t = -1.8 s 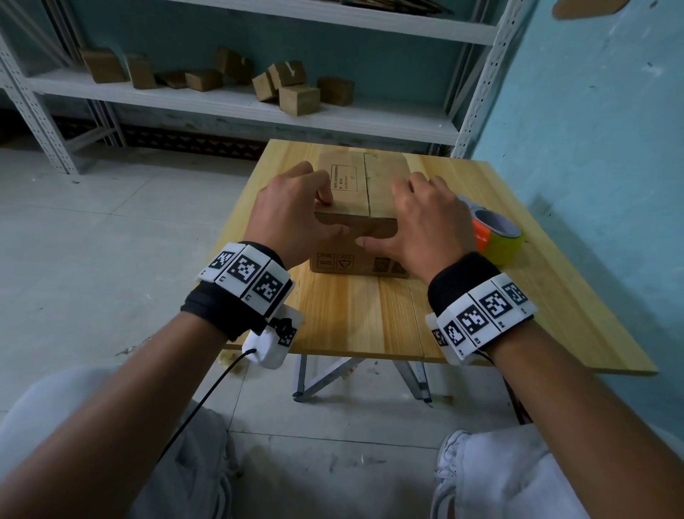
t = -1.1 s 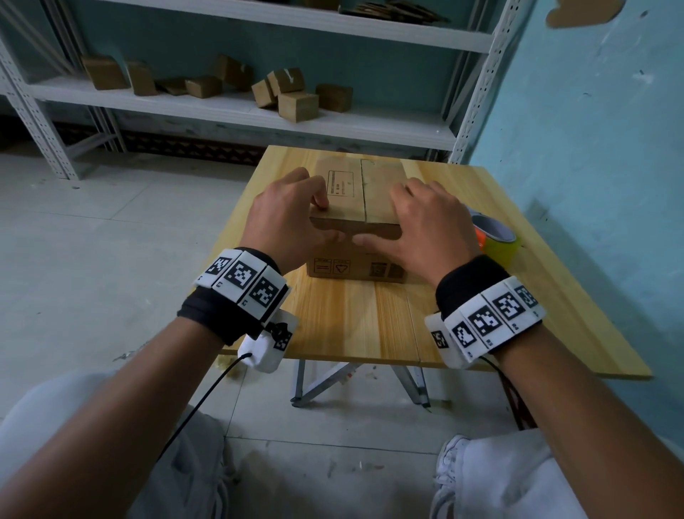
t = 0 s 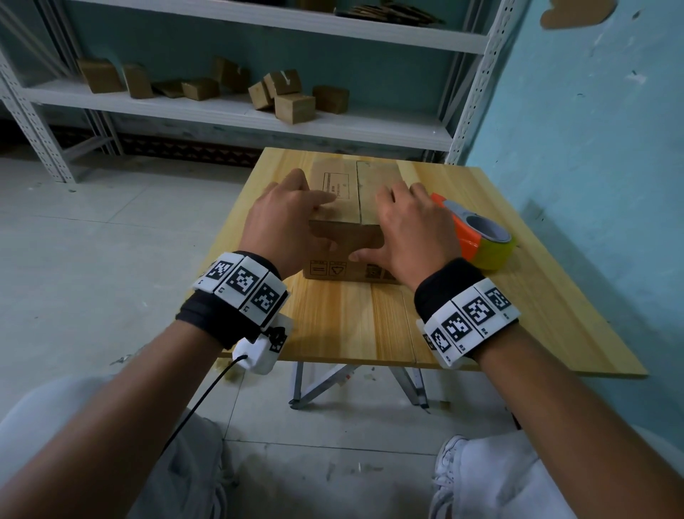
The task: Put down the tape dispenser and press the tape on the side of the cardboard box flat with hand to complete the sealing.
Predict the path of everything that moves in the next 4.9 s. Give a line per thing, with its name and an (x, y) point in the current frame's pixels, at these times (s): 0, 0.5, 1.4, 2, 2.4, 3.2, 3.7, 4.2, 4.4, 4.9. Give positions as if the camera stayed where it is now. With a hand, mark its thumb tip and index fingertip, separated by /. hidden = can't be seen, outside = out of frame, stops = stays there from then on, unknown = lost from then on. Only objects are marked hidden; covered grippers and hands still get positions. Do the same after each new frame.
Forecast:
brown cardboard box: (353, 220) (356, 236) (351, 242) (349, 256) (351, 260) stops
left hand: (334, 241)/(333, 192) (326, 222)/(326, 214) (341, 217)/(326, 173) (345, 212)/(337, 179) (345, 201)/(339, 180) (324, 184)/(315, 194) (322, 183)/(310, 191) (320, 183)/(310, 208) (316, 185)/(319, 216) (296, 182)/(285, 188)
right hand: (352, 252)/(382, 203) (393, 231)/(402, 235) (356, 234)/(369, 172) (351, 220)/(367, 182) (352, 202)/(366, 188) (368, 179)/(370, 196) (375, 177)/(373, 188) (380, 176)/(372, 205) (382, 179)/(374, 214) (403, 178)/(400, 182)

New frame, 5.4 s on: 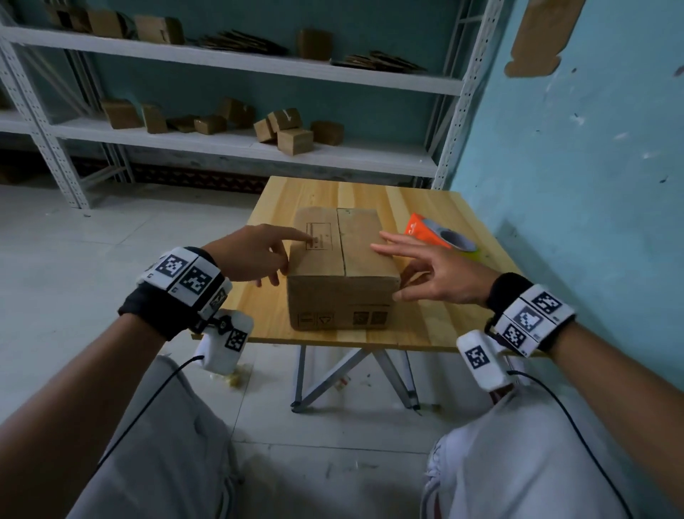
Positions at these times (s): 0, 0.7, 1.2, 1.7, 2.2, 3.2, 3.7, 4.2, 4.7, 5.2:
brown cardboard box: (341, 269) (343, 261) (342, 257) (340, 255) (338, 283) (345, 251) stops
left hand: (287, 261)/(314, 232) (309, 282)/(313, 232) (324, 269)/(315, 228) (318, 263)/(313, 227) (346, 265)/(335, 239) (330, 267)/(330, 231) (339, 260)/(331, 230) (307, 272)/(325, 232) (312, 268)/(324, 232) (323, 265)/(324, 232)
right hand: (394, 295)/(371, 246) (379, 284)/(372, 239) (379, 278)/(370, 237) (371, 269)/(369, 234) (388, 246)/(374, 234) (356, 252)/(367, 225) (355, 253)/(367, 225) (387, 279)/(373, 231) (382, 272)/(372, 230) (374, 266)/(373, 231)

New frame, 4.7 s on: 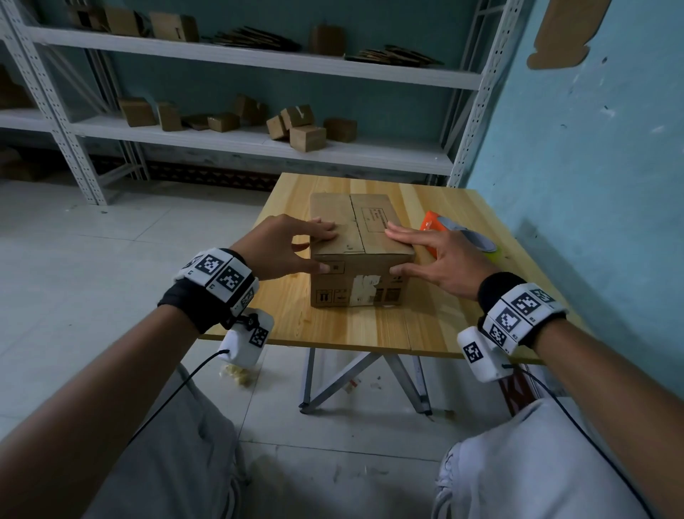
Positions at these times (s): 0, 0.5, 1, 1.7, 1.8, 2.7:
left hand: (323, 267)/(335, 230) (334, 264)/(335, 229) (350, 239)/(335, 231) (325, 234)/(337, 230) (321, 234)/(336, 229) (314, 233)/(337, 227)
right hand: (396, 272)/(386, 228) (388, 266)/(386, 228) (363, 245)/(383, 232) (395, 241)/(386, 228) (401, 241)/(387, 227) (406, 242)/(383, 228)

